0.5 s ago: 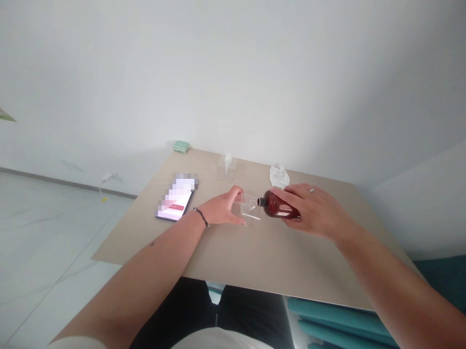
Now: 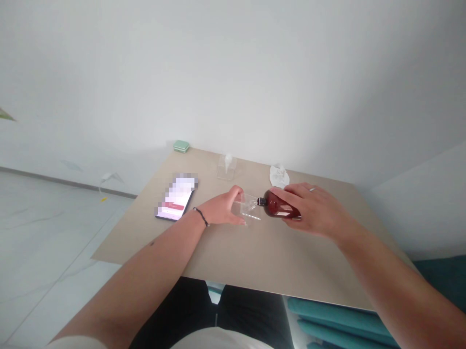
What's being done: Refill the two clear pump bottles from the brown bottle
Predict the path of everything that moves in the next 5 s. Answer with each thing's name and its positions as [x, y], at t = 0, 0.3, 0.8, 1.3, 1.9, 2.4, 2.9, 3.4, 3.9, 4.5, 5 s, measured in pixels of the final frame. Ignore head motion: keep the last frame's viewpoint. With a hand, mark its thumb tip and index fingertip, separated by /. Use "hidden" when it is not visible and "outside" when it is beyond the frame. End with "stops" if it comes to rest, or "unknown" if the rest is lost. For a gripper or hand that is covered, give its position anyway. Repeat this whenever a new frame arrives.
brown bottle with white label: [281, 205] [281, 205] [281, 204] [280, 205] [280, 204] [279, 204] [279, 203] [286, 201] [295, 200] [296, 206] [294, 208]
clear square bottle: [247, 208] [247, 209] [246, 208] [246, 208] [246, 209] [245, 209] [246, 209] [245, 208] [245, 207] [253, 190] [251, 189]
left hand: [245, 224]/[243, 197] [245, 224]/[243, 197] [244, 225]/[243, 197] [244, 225]/[243, 198] [245, 225]/[242, 198] [245, 225]/[243, 198] [245, 225]/[243, 198] [245, 225]/[248, 193] [242, 221]/[244, 196] [253, 202]/[252, 177] [249, 198]/[250, 178]
right hand: [290, 213]/[272, 191] [290, 213]/[272, 190] [290, 212]/[271, 191] [290, 212]/[271, 191] [290, 211]/[270, 191] [290, 211]/[269, 191] [290, 211]/[269, 191] [285, 215]/[278, 185] [292, 207]/[307, 184] [290, 213]/[305, 189] [288, 217]/[299, 190]

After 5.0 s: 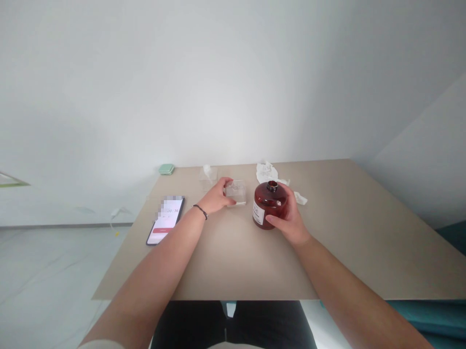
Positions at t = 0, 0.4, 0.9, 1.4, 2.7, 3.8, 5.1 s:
brown bottle with white label: [269, 205] [262, 210] [264, 207] [259, 170] [254, 177] stops
clear square bottle: [236, 193] [235, 193] [235, 194] [235, 193] [235, 194] [233, 214] [224, 230]
crumpled white tissue: [272, 178] [272, 178] [272, 178] hidden [282, 186] [237, 211] [239, 216]
left hand: [235, 202]/[233, 182] [235, 203]/[232, 178] [235, 203]/[227, 177] [234, 201]/[227, 178] [235, 202]/[225, 179] [239, 224]/[231, 189] [215, 228]/[236, 199]
right hand: [266, 215]/[277, 184] [259, 222]/[268, 190] [262, 216]/[273, 186] [252, 173]/[268, 155] [288, 190]/[284, 189] [238, 209]/[236, 216] [241, 216]/[239, 212]

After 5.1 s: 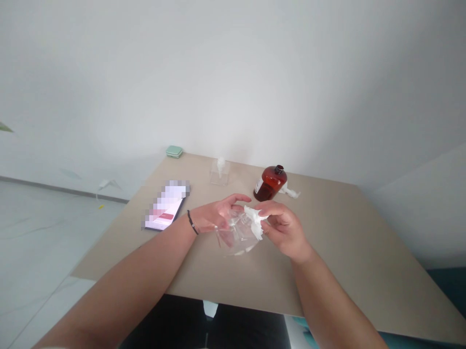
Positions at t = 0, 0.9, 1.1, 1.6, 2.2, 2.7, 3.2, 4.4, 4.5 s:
clear square bottle: [237, 233] [240, 221] [241, 210] [239, 206] [240, 205] [242, 212] [241, 208] stops
white pump head with tube: [292, 193] [292, 193] [292, 193] [295, 194] [287, 194] [264, 197] [250, 198] [247, 198] [246, 198]
crumpled white tissue: [255, 221] [283, 224] stops
left hand: [231, 229]/[252, 202] [234, 221]/[247, 201] [236, 214]/[241, 192] [239, 213]/[238, 190] [241, 213]/[238, 187] [245, 222]/[245, 192] [245, 222]/[240, 183] [240, 218]/[252, 190] [239, 217]/[252, 190]
right hand: [260, 222]/[258, 217] [286, 208]/[282, 212] [302, 195]/[297, 197] [294, 196]/[295, 195] [285, 202]/[284, 194] [270, 202]/[262, 202] [253, 205]/[253, 206] [247, 201]/[245, 195] [246, 201]/[245, 195]

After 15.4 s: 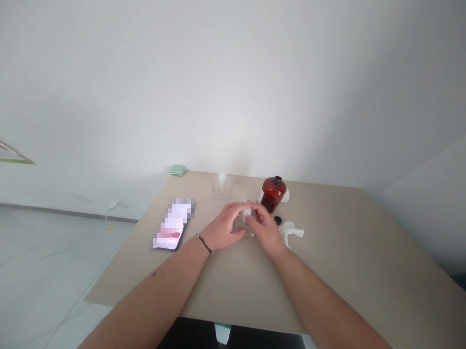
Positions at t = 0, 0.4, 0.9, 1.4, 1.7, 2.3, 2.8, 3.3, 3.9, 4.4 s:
crumpled white tissue: [290, 231] [290, 231] [290, 231] [290, 231] [290, 231] [290, 231] [290, 231] [290, 231] [290, 231] [274, 237]
left hand: [241, 230]/[252, 206] [242, 230]/[253, 205] [242, 229]/[253, 206] [241, 229]/[252, 205] [243, 230]/[252, 206] [244, 230]/[253, 207] [246, 231]/[253, 207] [247, 231]/[254, 208] [247, 241]/[239, 196] [248, 233]/[237, 197]
right hand: [246, 215]/[245, 207] [245, 216]/[244, 207] [245, 216]/[244, 208] [244, 215]/[244, 210] [244, 216]/[240, 209] [242, 215]/[242, 211] [244, 216]/[241, 207] [243, 215]/[242, 209] [260, 217]/[258, 207] [276, 228]/[273, 227]

